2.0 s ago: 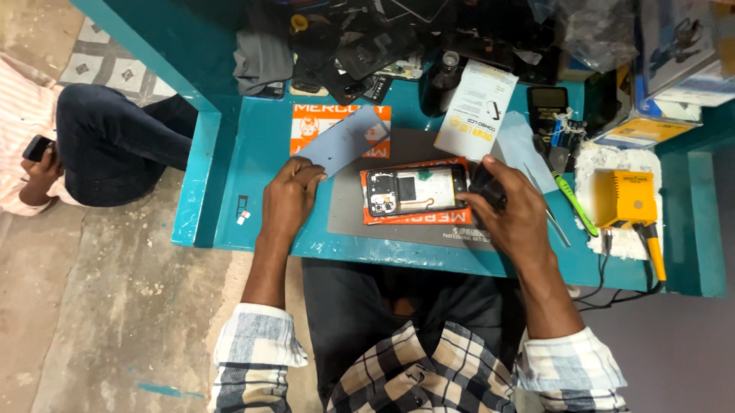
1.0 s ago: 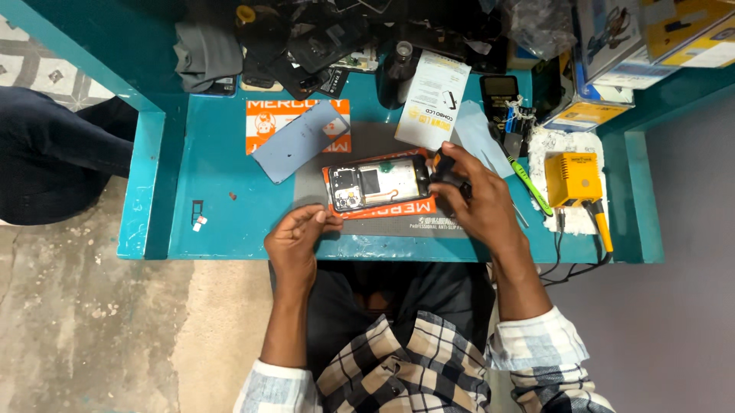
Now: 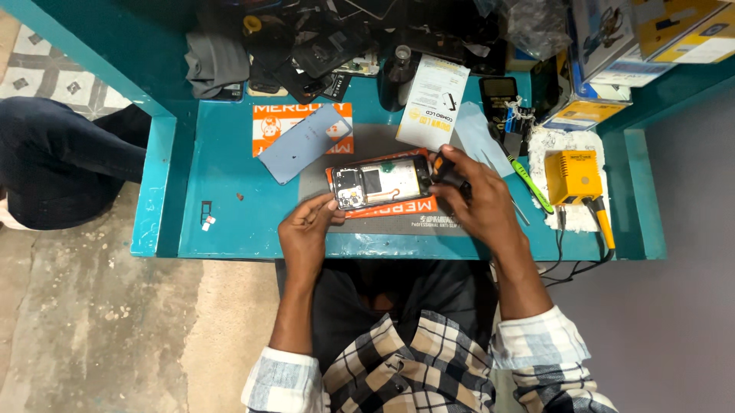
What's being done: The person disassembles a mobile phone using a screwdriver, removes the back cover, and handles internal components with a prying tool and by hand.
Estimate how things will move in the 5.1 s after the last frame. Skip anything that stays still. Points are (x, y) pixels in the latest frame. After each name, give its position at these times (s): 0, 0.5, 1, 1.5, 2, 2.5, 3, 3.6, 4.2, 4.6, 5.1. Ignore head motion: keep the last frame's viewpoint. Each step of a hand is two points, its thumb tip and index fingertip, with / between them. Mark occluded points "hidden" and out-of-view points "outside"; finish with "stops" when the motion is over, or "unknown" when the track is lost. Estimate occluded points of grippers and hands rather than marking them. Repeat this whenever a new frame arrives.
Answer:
black and orange screwdriver: (447, 173) (451, 170) (449, 171) (448, 169) (447, 171) (478, 161) (497, 229) (498, 246) (497, 251) (490, 252) (449, 228)
left hand: (333, 204)/(334, 195) (336, 203)/(333, 189) (338, 204)/(340, 194) (338, 203)/(339, 198) (337, 205)/(338, 201) (335, 215)/(336, 206) (400, 265)/(399, 248) (419, 249)/(415, 224) (417, 244)/(411, 220) (412, 245)/(406, 217) (389, 247)/(391, 219)
right hand: (434, 191)/(448, 150) (430, 186)/(463, 145) (439, 184)/(459, 151) (427, 187)/(459, 149) (435, 188)/(461, 153) (453, 177)/(501, 138) (480, 234)/(543, 209) (480, 247)/(554, 233) (471, 255)/(551, 243) (462, 257)/(534, 246) (437, 237)/(473, 203)

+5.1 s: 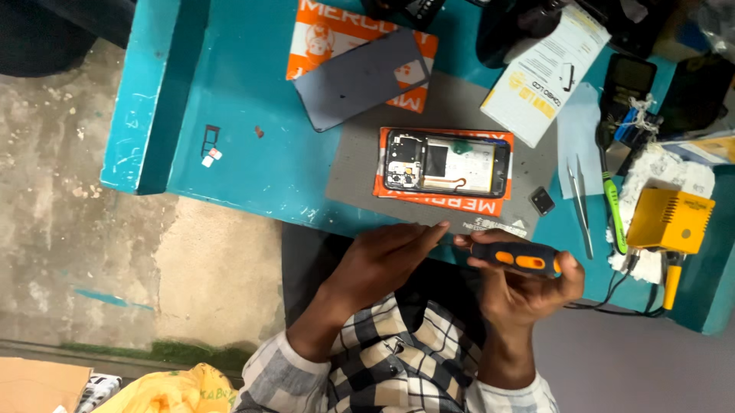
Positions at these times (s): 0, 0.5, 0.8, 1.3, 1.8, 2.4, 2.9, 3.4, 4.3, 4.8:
black and orange screwdriver: (510, 255) (504, 169) (474, 119) (454, 113) (454, 114) (444, 107) (433, 95) (428, 96) (427, 100) (418, 94)
left hand: (424, 248)/(443, 224) (394, 186)/(423, 149) (378, 142)/(391, 93) (381, 136)/(378, 85) (377, 138)/(380, 90) (369, 138)/(380, 98) (404, 197)/(366, 94) stops
right hand: (485, 250)/(564, 250) (472, 176)/(567, 165) (450, 133)/(528, 107) (431, 131)/(497, 97) (430, 132)/(495, 100) (423, 126)/(483, 89) (416, 122)/(458, 60) (403, 120)/(438, 70) (407, 130)/(431, 76) (404, 121)/(428, 65)

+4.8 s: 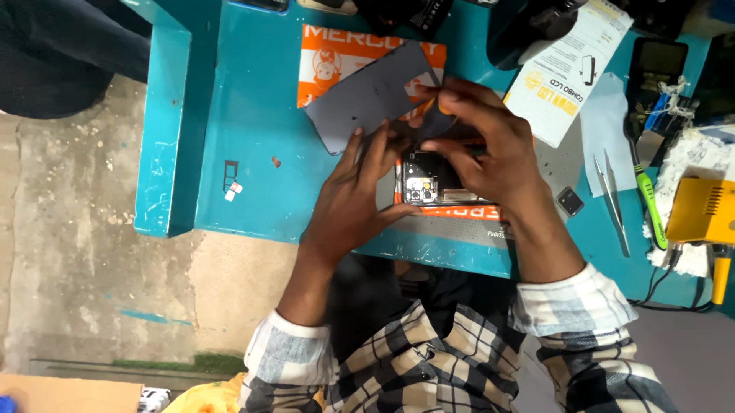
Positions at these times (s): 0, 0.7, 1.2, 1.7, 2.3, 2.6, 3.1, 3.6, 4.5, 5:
black and orange screwdriver: (433, 120) (439, 118) (451, 123) (429, 121) (435, 120) (430, 121) (438, 119) (439, 123) (504, 124) (549, 256)
left hand: (422, 216)/(381, 121) (422, 217)/(384, 129) (423, 220)/(383, 125) (419, 217)/(383, 126) (423, 212)/(383, 121) (412, 208)/(390, 137) (335, 77)/(339, 61) (332, 75)/(338, 75) (364, 210)/(364, 199) (417, 241)/(391, 223)
right hand: (420, 145)/(443, 94) (435, 140)/(455, 92) (418, 150)/(449, 93) (418, 158)/(439, 100) (409, 141)/(440, 93) (422, 148)/(439, 99) (420, 145)/(447, 98) (421, 148)/(446, 102) (469, 144)/(549, 88) (497, 247)/(637, 259)

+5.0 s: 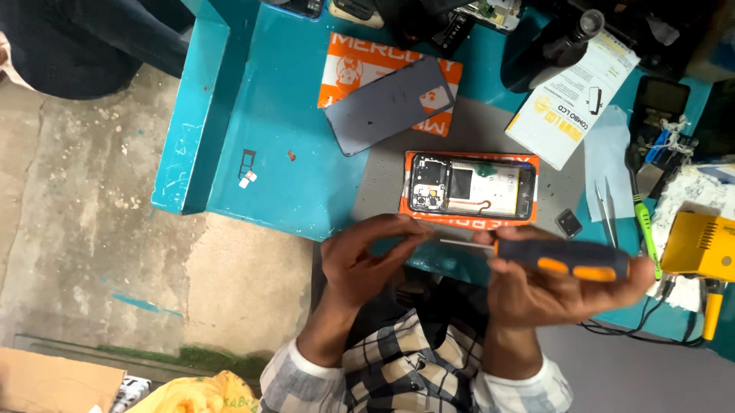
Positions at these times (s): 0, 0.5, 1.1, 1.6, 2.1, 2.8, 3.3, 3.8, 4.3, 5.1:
black and orange screwdriver: (548, 257) (542, 272) (527, 269) (500, 214) (485, 197) (459, 205) (440, 184) (430, 178) (433, 171) (433, 170)
left hand: (423, 235)/(401, 214) (424, 232)/(388, 212) (420, 230)/(397, 214) (411, 214)/(402, 189) (384, 204)/(401, 170) (391, 208)/(392, 171) (364, 204)/(364, 161) (353, 191)/(347, 175) (357, 187)/(350, 177) (357, 187)/(353, 174)
right hand: (498, 247)/(630, 262) (498, 259)/(636, 305) (488, 249)/(610, 296) (473, 216)/(564, 214) (466, 201)/(537, 192) (445, 207)/(492, 200) (427, 194)/(462, 171) (416, 197)/(439, 159) (410, 194)/(439, 149) (408, 199)/(433, 149)

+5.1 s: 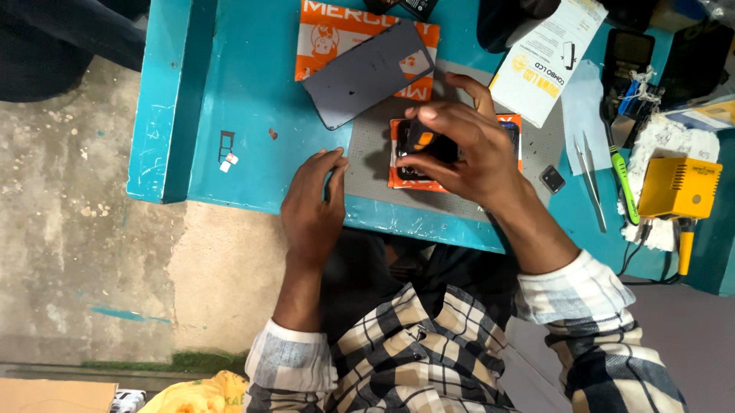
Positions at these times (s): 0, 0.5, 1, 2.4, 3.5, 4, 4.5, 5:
black and orange screwdriver: (420, 138) (418, 142) (423, 134) (421, 150) (421, 147) (425, 159) stops
left hand: (343, 166)/(338, 153) (338, 165)/(341, 155) (340, 165)/(344, 153) (403, 187)/(381, 134) (412, 196)/(393, 129) (412, 190)/(392, 126) (408, 184)/(390, 124) (414, 189)/(388, 122)
right hand: (397, 172)/(420, 114) (410, 174)/(411, 128) (407, 170)/(409, 127) (408, 171)/(423, 124) (413, 169)/(413, 120) (401, 172)/(420, 124) (405, 177)/(411, 126) (404, 172)/(417, 123)

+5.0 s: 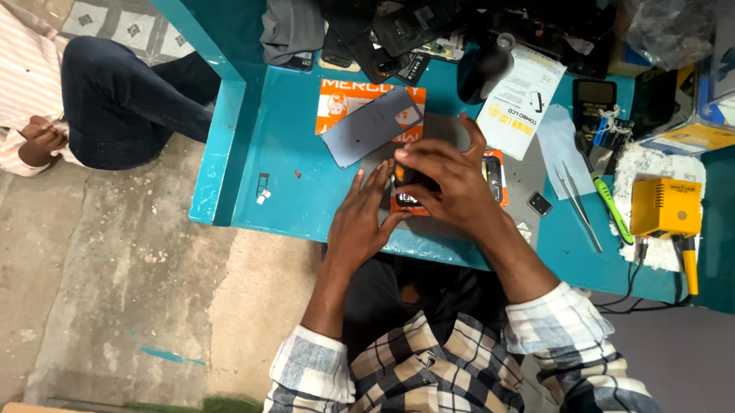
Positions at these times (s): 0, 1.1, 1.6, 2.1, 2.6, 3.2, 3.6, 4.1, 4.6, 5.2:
black and orange screwdriver: (402, 172) (391, 193) (411, 173) (433, 151) (565, 162) (541, 183) stops
small black camera lens cover: (539, 203) (539, 203) (539, 203) (539, 203) (539, 203) (531, 204) (415, 191) stops
left hand: (411, 215)/(384, 162) (402, 211)/(390, 188) (396, 205)/(392, 198) (404, 207)/(390, 166) (402, 209)/(387, 166) (408, 208)/(392, 167) (405, 207)/(391, 169) stops
right hand: (398, 197)/(398, 154) (394, 193)/(383, 170) (389, 196)/(381, 162) (417, 173)/(447, 127) (566, 179)/(581, 156) (526, 213)/(539, 192) (419, 205)/(417, 188) (424, 203)/(412, 190) (424, 208)/(410, 194) (442, 197)/(419, 174)

